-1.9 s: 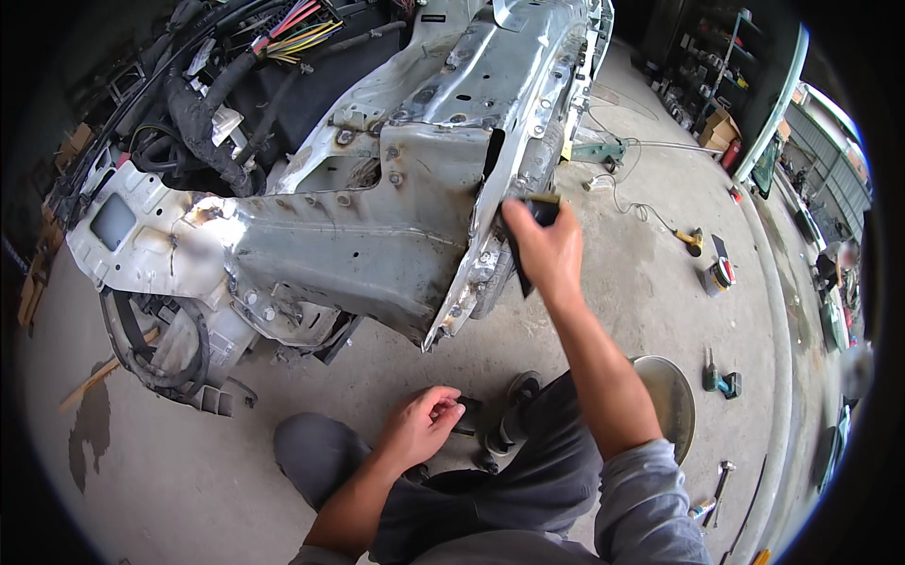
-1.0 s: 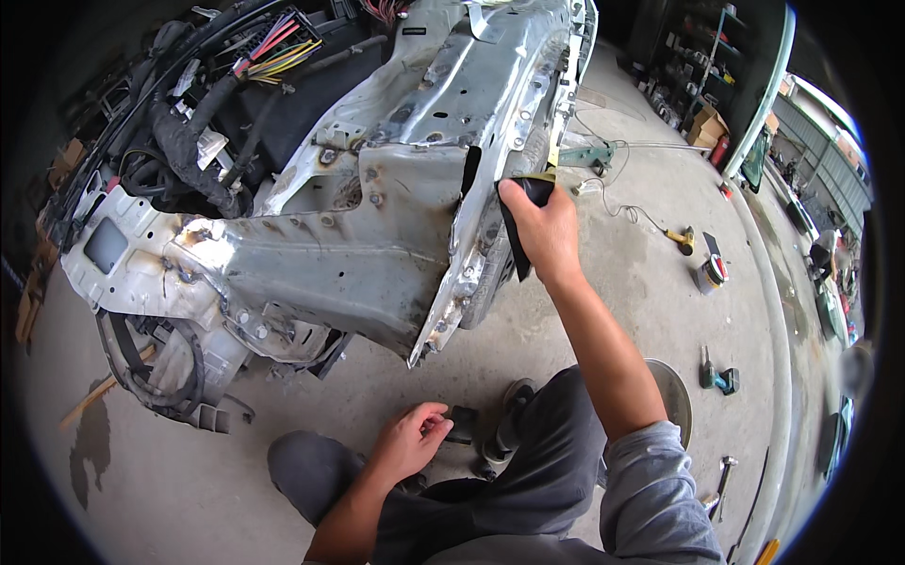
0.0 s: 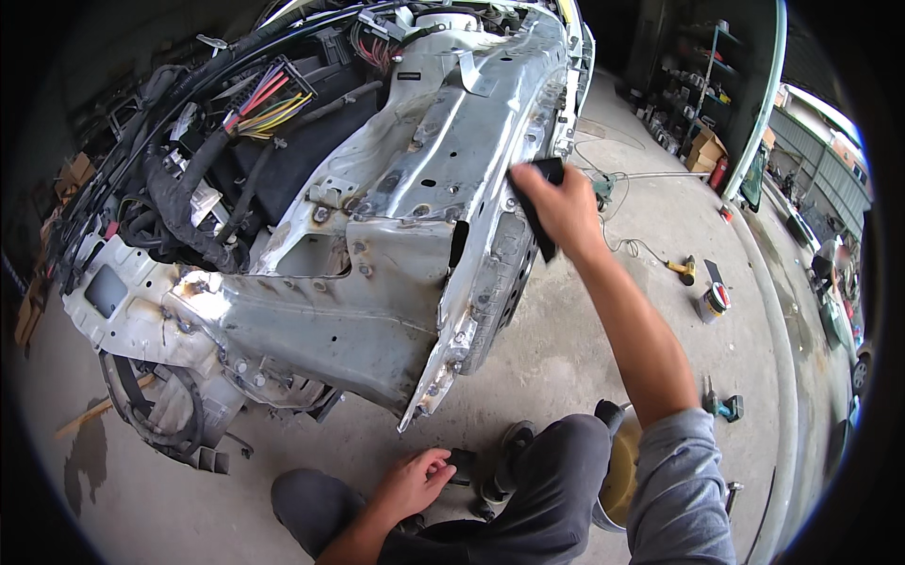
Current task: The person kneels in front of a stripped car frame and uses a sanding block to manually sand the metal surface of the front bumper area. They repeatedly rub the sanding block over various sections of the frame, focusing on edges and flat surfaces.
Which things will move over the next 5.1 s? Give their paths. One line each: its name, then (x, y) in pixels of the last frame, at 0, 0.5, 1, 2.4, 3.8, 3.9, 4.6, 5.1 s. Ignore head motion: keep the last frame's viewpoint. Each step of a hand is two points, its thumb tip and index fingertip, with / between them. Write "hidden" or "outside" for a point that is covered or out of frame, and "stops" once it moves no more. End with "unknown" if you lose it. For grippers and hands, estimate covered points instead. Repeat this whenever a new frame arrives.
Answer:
black and yellow sanding pad: (539, 201) (562, 151) (548, 164) (457, 274) (471, 274) (456, 297) (492, 222) (443, 337)
left hand: (454, 470)/(446, 455) (461, 477)/(453, 461) (463, 477)/(454, 460) (460, 480)/(453, 466) (458, 475)/(452, 461) (457, 476)/(452, 462) (465, 481)/(459, 466) (461, 487)/(461, 470)
right hand: (518, 170)/(537, 180) (547, 121)/(559, 138) (530, 129)/(540, 147) (451, 303)/(471, 269) (470, 297)/(479, 265) (454, 325)/(466, 289) (490, 244)/(484, 234) (439, 351)/(446, 323)

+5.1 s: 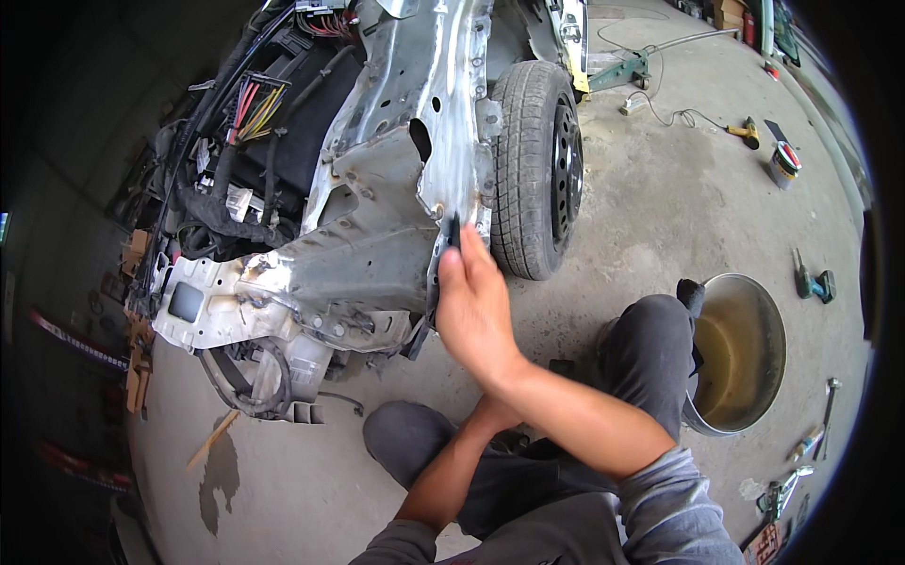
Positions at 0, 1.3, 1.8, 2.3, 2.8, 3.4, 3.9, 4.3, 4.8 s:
black and yellow sanding pad: (454, 236) (440, 253) (424, 199) (450, 257) (438, 296) (415, 346) (406, 405) (350, 312) (388, 297)
left hand: (544, 396)/(543, 378) (543, 398)/(538, 380) (544, 389)/(546, 374) (542, 394)/(539, 379) (538, 402)/(535, 385) (542, 399)/(536, 386) (423, 402)/(420, 369) (359, 309)/(340, 304) (406, 301)/(375, 291)
right hand: (446, 248)/(460, 224) (429, 282)/(445, 238) (421, 244)/(435, 192) (447, 262)/(463, 232) (433, 310)/(446, 271) (423, 385)/(427, 333) (438, 432)/(417, 399) (505, 381)/(492, 343) (527, 394)/(514, 368)

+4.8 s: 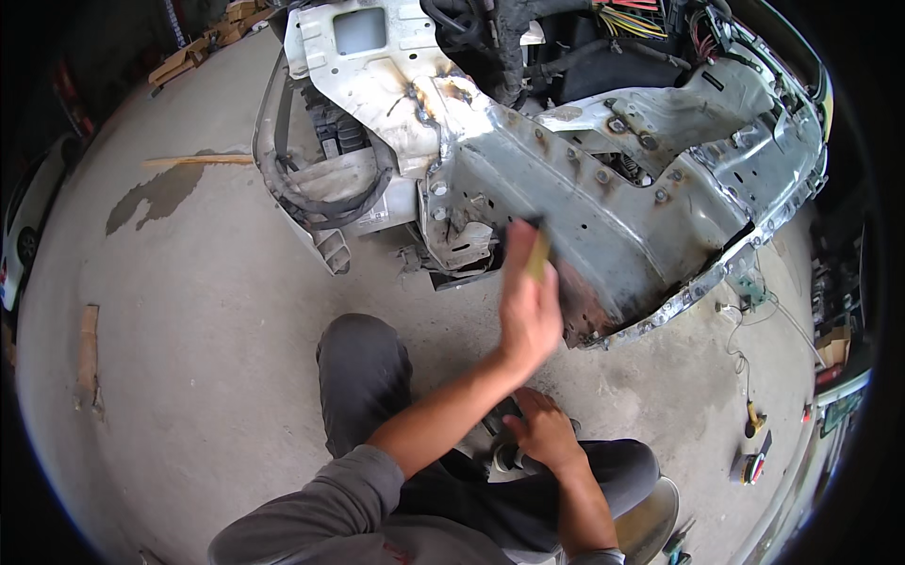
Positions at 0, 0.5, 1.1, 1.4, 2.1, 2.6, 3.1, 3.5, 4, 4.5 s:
black and yellow sanding pad: (540, 254) (526, 250) (449, 221) (448, 220) (430, 170) (462, 153) (416, 118) (400, 88) (525, 200) (510, 165)
left hand: (550, 274)/(537, 236) (525, 264)/(522, 236) (469, 236)/(458, 210) (466, 233)/(459, 207) (434, 195)/(435, 165) (472, 183)/(494, 153) (435, 149)/(456, 122) (437, 129)/(453, 99) (514, 229)/(562, 214) (508, 200)/(558, 197)
right hand: (507, 421)/(518, 391) (512, 425)/(522, 398) (513, 428)/(523, 402) (512, 429)/(521, 404) (485, 423)/(494, 393) (490, 430)/(502, 398) (496, 435)/(508, 402) stops

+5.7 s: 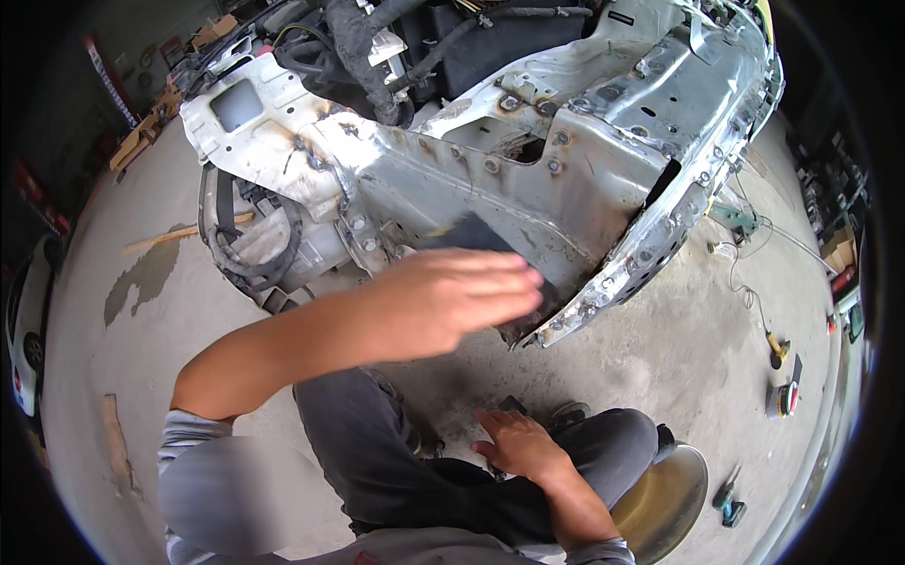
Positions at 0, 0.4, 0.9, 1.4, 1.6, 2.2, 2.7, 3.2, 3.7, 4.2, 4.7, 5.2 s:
black and yellow sanding pad: (481, 244) (473, 214) (465, 181) (396, 152) (413, 147) (474, 165) (437, 163) (492, 183) (495, 181) (501, 183) (434, 160) (368, 190)
left hand: (465, 290)/(520, 283) (435, 211)/(471, 188) (499, 155)/(458, 157) (434, 96)/(394, 128) (450, 104)/(405, 131) (530, 127)/(459, 148) (500, 123)/(439, 146) (563, 157)/(491, 160) (549, 138)/(477, 161) (564, 153)/(484, 163) (498, 136)/(435, 146) (366, 238)/(359, 177)

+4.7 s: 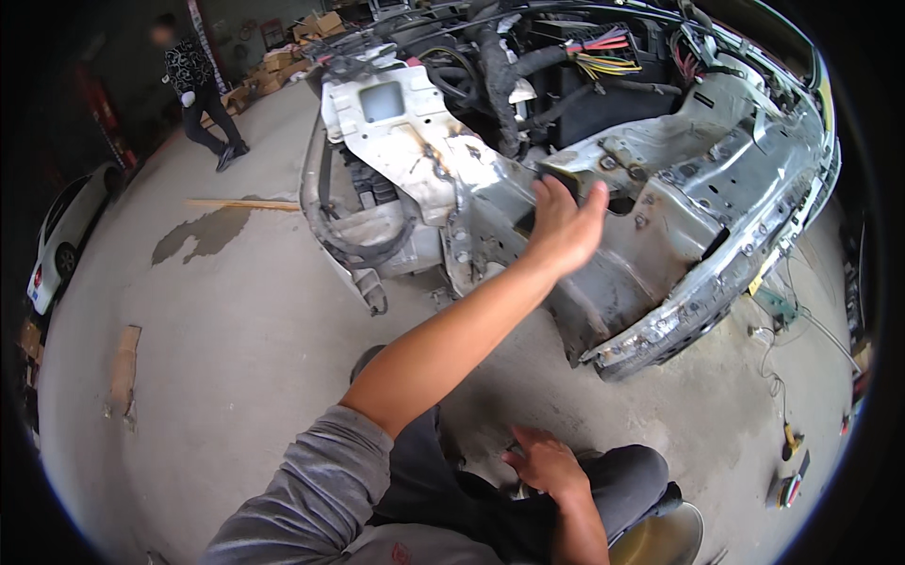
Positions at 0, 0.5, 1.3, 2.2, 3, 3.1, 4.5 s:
black and yellow sanding pad: (550, 196) (484, 207) (432, 159) (430, 152) (476, 141) stops
left hand: (606, 189)/(550, 185) (473, 248)/(479, 194) (440, 187)/(434, 152) (438, 183)/(432, 152) (466, 161)/(477, 137) stops

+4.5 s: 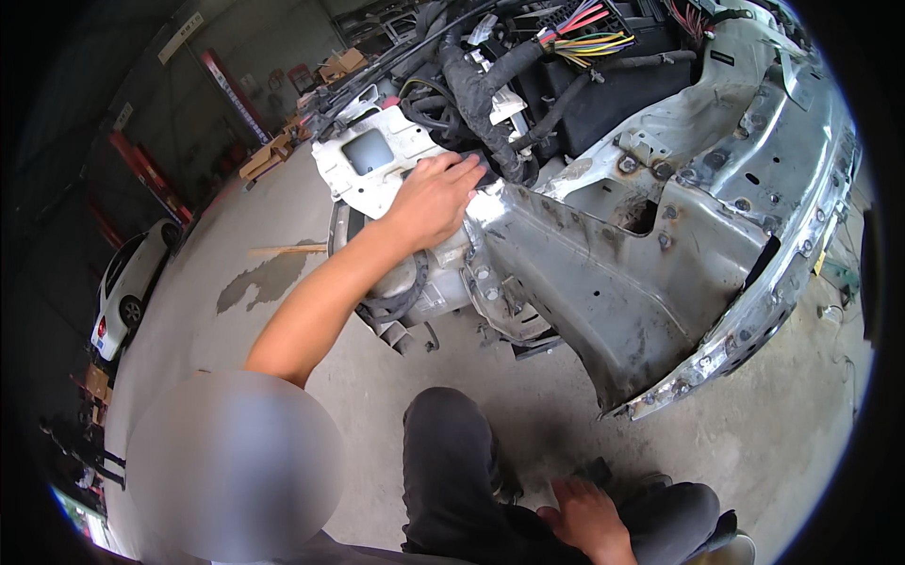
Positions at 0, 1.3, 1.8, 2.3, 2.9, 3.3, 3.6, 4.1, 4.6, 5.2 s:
black and yellow sanding pad: (482, 171) (451, 185) (449, 187) (459, 220) (515, 374) (489, 354) (478, 242) (476, 251) (483, 260) (488, 269)
left hand: (465, 200)/(478, 171) (456, 212)/(470, 183) (467, 219)/(472, 189) (460, 251)/(465, 221) (500, 370)/(508, 363) (464, 382)/(478, 360) (448, 369)/(452, 352) (440, 375)/(446, 364) stops
right hand: (541, 513)/(558, 481) (549, 509)/(568, 480) (553, 513)/(568, 483) (554, 509)/(570, 481) (514, 415)/(520, 402) (488, 349)/(494, 342) (476, 258)/(487, 247) (473, 269)/(483, 251) (481, 274)/(492, 264) (492, 287)/(503, 263)

